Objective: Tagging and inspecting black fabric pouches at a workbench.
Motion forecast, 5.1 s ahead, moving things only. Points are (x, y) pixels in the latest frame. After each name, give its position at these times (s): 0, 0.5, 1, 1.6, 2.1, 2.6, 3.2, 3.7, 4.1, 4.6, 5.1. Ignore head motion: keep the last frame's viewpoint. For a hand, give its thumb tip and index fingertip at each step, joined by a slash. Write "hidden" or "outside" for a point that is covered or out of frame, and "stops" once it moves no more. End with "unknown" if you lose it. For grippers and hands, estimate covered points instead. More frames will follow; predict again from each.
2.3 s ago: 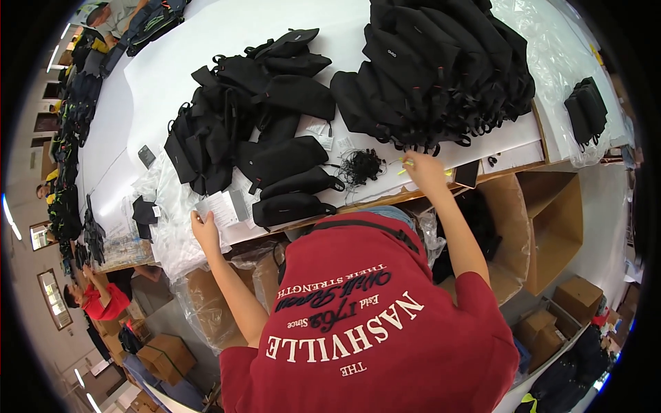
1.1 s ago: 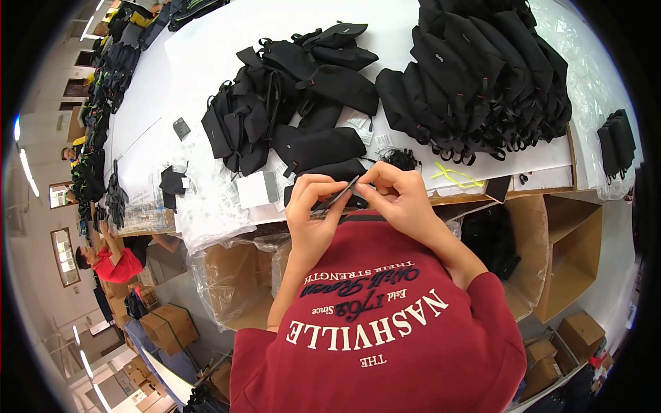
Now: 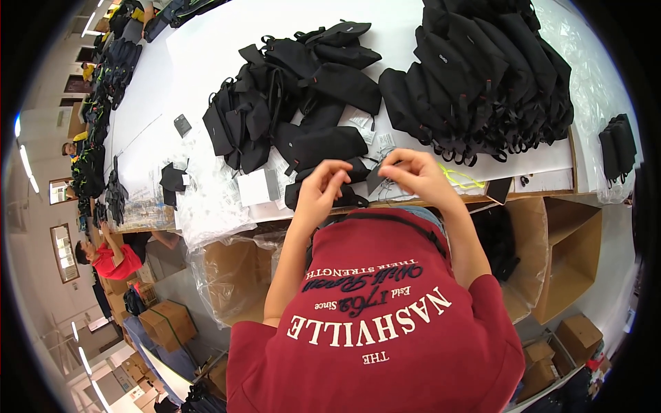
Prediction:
black fabric zip pouch: (318, 194) (317, 194) (336, 189) (355, 188) (353, 179) (359, 181) (358, 191) (358, 197) (355, 201) (355, 205) (356, 208)
dark card hang tag: (375, 179) (383, 181) hidden hidden hidden hidden hidden hidden hidden hidden (376, 233)
thin black tag string: (387, 173) (392, 177) hidden hidden (359, 207) (361, 210) (361, 212) hidden hidden hidden hidden
left hand: (344, 175)/(349, 170) (351, 206)/(355, 195) (342, 213)/(336, 205) (345, 208)/(344, 204) (349, 214)/(350, 213) (358, 218)/(353, 218) (357, 218)/(354, 218) (358, 217)/(354, 216) (358, 228)/(350, 216) (352, 220)/(348, 217) (351, 214)/(348, 212)
right hand: (384, 171)/(385, 175) (392, 175)/(391, 180) (359, 215)/(362, 213) (360, 211)/(358, 204) (377, 190)/(372, 184) (365, 213)/(364, 202) (366, 211)/(366, 201) (362, 215)/(369, 206) (362, 227)/(366, 218) (357, 224)/(360, 216) (364, 212)/(370, 206)

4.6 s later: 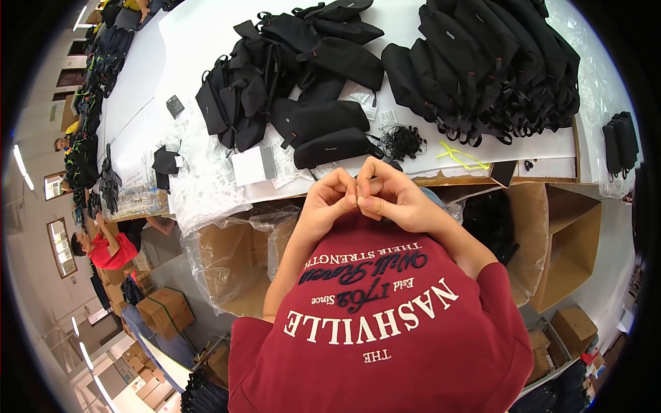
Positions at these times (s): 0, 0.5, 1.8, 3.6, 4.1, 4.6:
black fabric zip pouch: (366, 178) (366, 183) (374, 147) (367, 174) (376, 165) (381, 153)
dark card hang tag: hidden (381, 211) (367, 180) hidden hidden hidden
left hand: (356, 198)/(351, 195) (354, 191)/(350, 190) (363, 175)/(363, 161) (367, 160)/(363, 160) (359, 103)/(355, 94) (361, 106)/(357, 99)
right hand: (362, 202)/(365, 193) (369, 189)/(375, 182) (375, 178)/(379, 132) (381, 176)/(381, 164) (401, 183)/(401, 176) (406, 168)/(408, 161)

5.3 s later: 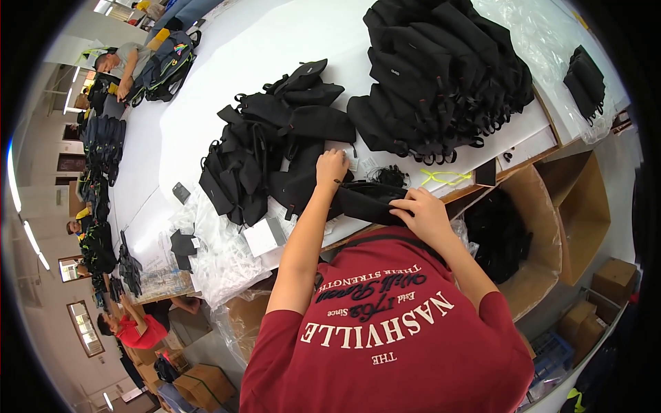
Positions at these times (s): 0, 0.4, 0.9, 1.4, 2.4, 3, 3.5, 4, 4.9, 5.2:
black fabric zip pouch: (369, 202) (357, 193) (314, 191) (301, 200) (300, 196) (315, 193) (334, 201) (313, 190) (323, 188) (341, 194)
small white desiccant packet: (349, 158) (352, 174) (326, 182) (312, 202) (303, 196) hidden hidden hidden hidden hidden
left hand: (347, 159)/(343, 155) (342, 177)/(344, 169) (302, 198)/(306, 181) (286, 212)/(287, 187) (274, 207)/(281, 183) (317, 196)/(310, 176) (329, 186)/(332, 176) (297, 172)/(312, 164) (288, 192)/(296, 178) (308, 214)/(286, 189)
right hand: (394, 214)/(396, 206) (378, 202)/(379, 194) (356, 192)/(352, 187) (366, 208)/(356, 201) (382, 201)/(378, 190) (359, 198)/(351, 181) (351, 154)/(351, 146) (347, 211)/(345, 200) (366, 183)/(330, 173) (375, 190)/(353, 161)

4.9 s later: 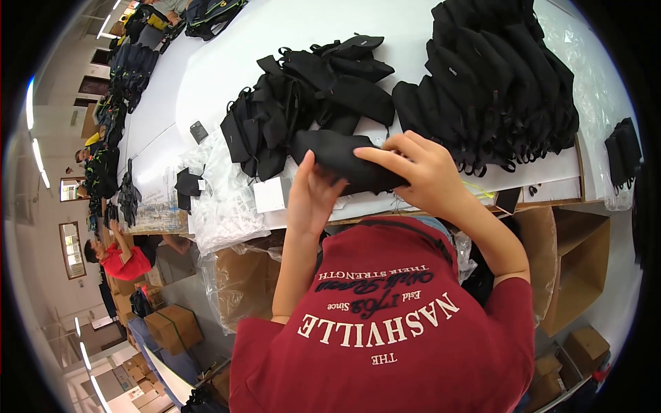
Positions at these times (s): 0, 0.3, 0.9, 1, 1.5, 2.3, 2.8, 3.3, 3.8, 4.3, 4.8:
black fabric zip pouch: (349, 162) (367, 173) (478, 80) (531, 45) (536, 58) hidden hidden hidden hidden hidden hidden
dark card hang tag: hidden hidden hidden hidden hidden (255, 193) (255, 195) (252, 188) (247, 194) (298, 184) (365, 193)
thin black tag string: hidden hidden hidden hidden hidden (437, 182) (455, 176) (437, 165) (433, 163) (411, 168) (384, 176)
left hand: (311, 157)/(323, 144) (326, 184)/(310, 152) (312, 171)/(307, 157) (301, 179)/(289, 166) (287, 193)/(272, 187) (252, 196)/(247, 192) (262, 194)/(252, 192) (256, 192)/(252, 190) (250, 194)/(244, 191) (298, 180)/(291, 175) (368, 189)/(362, 173)
right hand: (395, 170)/(363, 149) (404, 179)/(391, 144) (522, 112)/(521, 95) (571, 81)/(573, 70) (558, 68)/(563, 58) (448, 186)/(452, 184) (464, 178)/(467, 178) (439, 168)/(444, 168) (435, 165)/(436, 163) (409, 163)/(411, 162) (388, 177)/(390, 174)

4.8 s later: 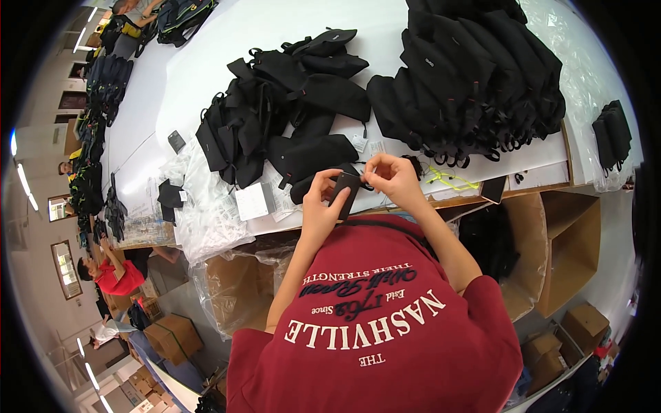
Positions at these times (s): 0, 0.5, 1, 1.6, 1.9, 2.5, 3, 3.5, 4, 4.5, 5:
black fabric zip pouch: (313, 155) (313, 155) (313, 155) (313, 155) (313, 155) (313, 155) (333, 160) (328, 164) (333, 164) (334, 164) (340, 167)
dark card hang tag: (345, 194) (350, 200) (349, 201) (353, 203) (348, 215) (352, 188) (351, 186) (344, 185) (370, 188) (373, 194) (376, 199)
thin black tag string: (362, 176) (356, 183) (355, 184) (355, 179) (347, 186) (360, 165) (345, 177) (362, 153) (358, 190) (356, 189) hidden
left hand: (347, 190)/(340, 173) (354, 195)/(349, 178) (354, 195)/(348, 179) (354, 193)/(350, 178) (343, 189)/(345, 186) (291, 186)/(282, 184) (336, 185)/(342, 177) (303, 176)/(305, 173) (346, 189)/(351, 194) (355, 195)/(353, 199) (360, 207)/(354, 205)
right hand: (367, 176)/(369, 173) (359, 186)/(364, 180) (359, 187)/(362, 181) (358, 183)/(363, 184) (352, 188)/(355, 196) (363, 168)/(360, 177) (351, 184)/(353, 182) (362, 177)/(363, 170) (366, 180)/(367, 173) (361, 186)/(365, 175) (359, 196)/(361, 187)

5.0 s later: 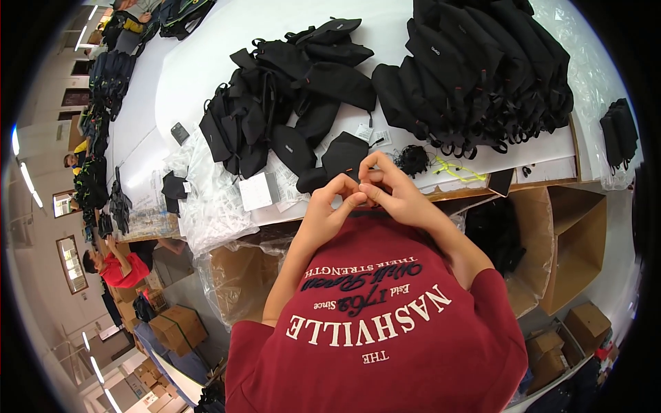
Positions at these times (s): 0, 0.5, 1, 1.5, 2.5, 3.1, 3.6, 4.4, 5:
black fabric zip pouch: (345, 156) (345, 157) (380, 199) (364, 207) (351, 219) (353, 221) (358, 217) (332, 216) (346, 205)
dark card hang tag: (381, 189) (383, 193) hidden hidden hidden hidden hidden (431, 169) (382, 142)
left hand: (364, 197)/(358, 195) (369, 196)/(370, 199) (354, 194)/(360, 172) (339, 221)/(340, 213) (337, 233)/(345, 221) (338, 234)/(348, 223) (343, 240)/(345, 227) (323, 226)/(325, 217) (345, 225)/(330, 218)
right hand: (364, 185)/(366, 177) (360, 157)/(361, 174) (372, 185)/(377, 181) (376, 200)/(385, 194) (374, 225)/(385, 219) (373, 217)/(380, 212) (353, 194)/(357, 184) (427, 181)/(435, 171) (389, 133)/(374, 140)

